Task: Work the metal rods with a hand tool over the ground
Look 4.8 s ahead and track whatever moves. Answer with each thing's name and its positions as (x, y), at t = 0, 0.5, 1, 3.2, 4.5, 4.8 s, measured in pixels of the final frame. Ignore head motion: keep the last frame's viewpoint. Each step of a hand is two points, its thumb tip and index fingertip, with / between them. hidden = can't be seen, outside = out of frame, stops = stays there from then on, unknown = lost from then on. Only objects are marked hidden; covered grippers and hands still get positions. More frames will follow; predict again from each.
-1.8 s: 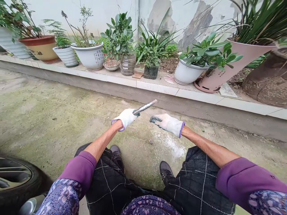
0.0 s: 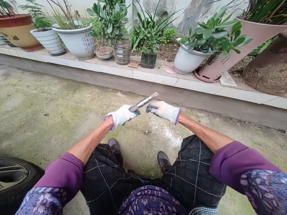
rod wound with a wide band of silver wire: (143, 103) (143, 116) (146, 104) (150, 126) (151, 108) (136, 105)
rod with a narrow band of silver wire: (148, 132) (152, 128) (154, 130) (160, 134) hidden (146, 134)
left hand: (138, 116)/(138, 114) (130, 117)/(131, 117) (137, 112)/(137, 113) (136, 127)/(136, 128) (141, 117)/(143, 116) (126, 109)/(127, 109)
right hand: (150, 110)/(148, 113) (153, 113)/(153, 116) (151, 111)/(149, 113) (152, 115)/(151, 118) unknown

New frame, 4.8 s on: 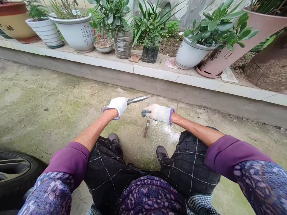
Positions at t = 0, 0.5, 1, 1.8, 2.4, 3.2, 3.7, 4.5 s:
rod wound with a wide band of silver wire: (137, 100) (148, 118) (140, 106) (139, 97) (146, 107) (134, 92) (136, 97) (145, 112)
rod with a narrow band of silver wire: (147, 128) (147, 129) (148, 133) (148, 132) (150, 129) (147, 135) (148, 135) (146, 130)
left hand: (127, 104)/(127, 104) (134, 115)/(136, 116) (129, 109)/(131, 109) (131, 111)/(132, 110) (135, 116)/(136, 114) (137, 98)/(140, 96) (141, 100)/(140, 100) (147, 118)/(142, 119)
right hand: (145, 115)/(144, 118) (152, 109)/(151, 112) (146, 114)/(145, 117) (149, 107)/(145, 110) (158, 99)/(154, 101) (147, 109)/(145, 111) (153, 108)/(149, 111) (147, 111)/(147, 113)

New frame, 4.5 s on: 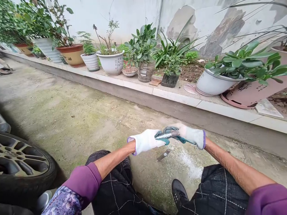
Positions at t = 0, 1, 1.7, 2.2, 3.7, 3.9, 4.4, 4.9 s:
rod wound with a wide band of silver wire: (165, 136) (163, 125) (170, 140) (158, 126) (157, 111) (162, 108) (166, 113) (167, 118)
rod with a narrow band of silver wire: (164, 155) (171, 153) (182, 156) (171, 151) (136, 130) (143, 135) (168, 151) (144, 153)
left hand: (168, 143)/(162, 142) (168, 136)/(165, 133) (167, 144)/(166, 142) (158, 132)/(157, 130) (154, 102)/(154, 105) (157, 104)/(157, 107) (160, 116)/(159, 116) (162, 114)/(161, 115)
right hand: (167, 134)/(167, 136) (171, 129)/(168, 130) (179, 134)/(175, 135) (167, 137)/(166, 138) (163, 123)/(163, 116) (169, 119)/(169, 119) (176, 127)/(171, 126) (174, 127)/(173, 122)

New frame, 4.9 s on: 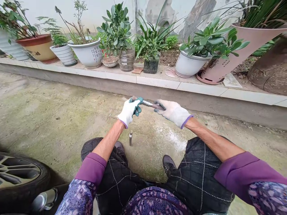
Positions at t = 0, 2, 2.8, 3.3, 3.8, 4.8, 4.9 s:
rod wound with a wide band of silver wire: (148, 104) (156, 125) (147, 100) (153, 123) (153, 113) (153, 129) (154, 121)
rod with a narrow band of silver wire: (130, 139) (143, 139) (134, 132) (134, 136) stops
left hand: (142, 100)/(142, 101) (151, 116)/(151, 117) (144, 109)/(146, 108) (143, 122)/(147, 122) unknown
right hand: (156, 111)/(155, 106) (160, 129)/(161, 129) (153, 107)/(152, 106) (160, 128)/(159, 127) (157, 118)/(157, 116) (160, 131)/(160, 131) (160, 125)/(159, 125)

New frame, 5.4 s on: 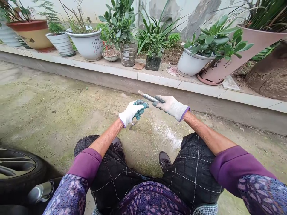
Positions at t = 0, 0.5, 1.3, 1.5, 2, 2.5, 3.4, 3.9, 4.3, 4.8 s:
rod wound with a wide band of silver wire: (151, 99) (153, 121) (150, 99) (151, 104) (153, 120) (153, 97) (153, 108) (149, 100) (150, 104) (147, 102)
rod with a narrow band of silver wire: (133, 125) (130, 127) (133, 129) (132, 129) (132, 136) (133, 135) (134, 133) (130, 134) (127, 135) (128, 137)
left hand: (146, 107)/(148, 107) (145, 115)/(148, 116) (145, 107)/(146, 108) (147, 109)/(145, 111) (145, 120)/(146, 120) (147, 111)/(148, 111) (147, 111)/(147, 111) (146, 107)/(145, 108) (146, 108)/(145, 108) (145, 108)/(146, 104)
right hand: (154, 105)/(154, 103) (159, 125)/(158, 125) (153, 106)/(153, 106) (155, 111)/(155, 111) (158, 124)/(159, 124) (157, 105)/(156, 104) (156, 112)/(155, 110) (152, 108)/(151, 107) (153, 111)/(153, 111) (152, 108)/(149, 108)

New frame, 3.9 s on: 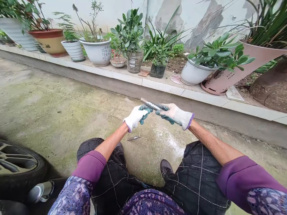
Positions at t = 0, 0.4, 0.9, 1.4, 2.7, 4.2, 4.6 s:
rod wound with a wide band of silver wire: (153, 106) (155, 109) (152, 108) (151, 108) (158, 106) (159, 127) (162, 114)
rod with a narrow band of silver wire: (134, 138) (131, 139) (131, 140) (132, 139) (140, 135) (137, 133) (138, 135)
left hand: (150, 112)/(150, 113) (151, 114)/(150, 113) (150, 113)/(151, 109) (152, 111)/(149, 111) (152, 117)/(156, 115) (152, 121)/(154, 122) (158, 120)/(158, 121)
right hand: (156, 113)/(156, 113) (157, 117)/(157, 116) (156, 113)/(154, 113) (154, 115)/(155, 116) (160, 111)/(161, 113) (164, 130)/(165, 131) (164, 119)/(165, 119)

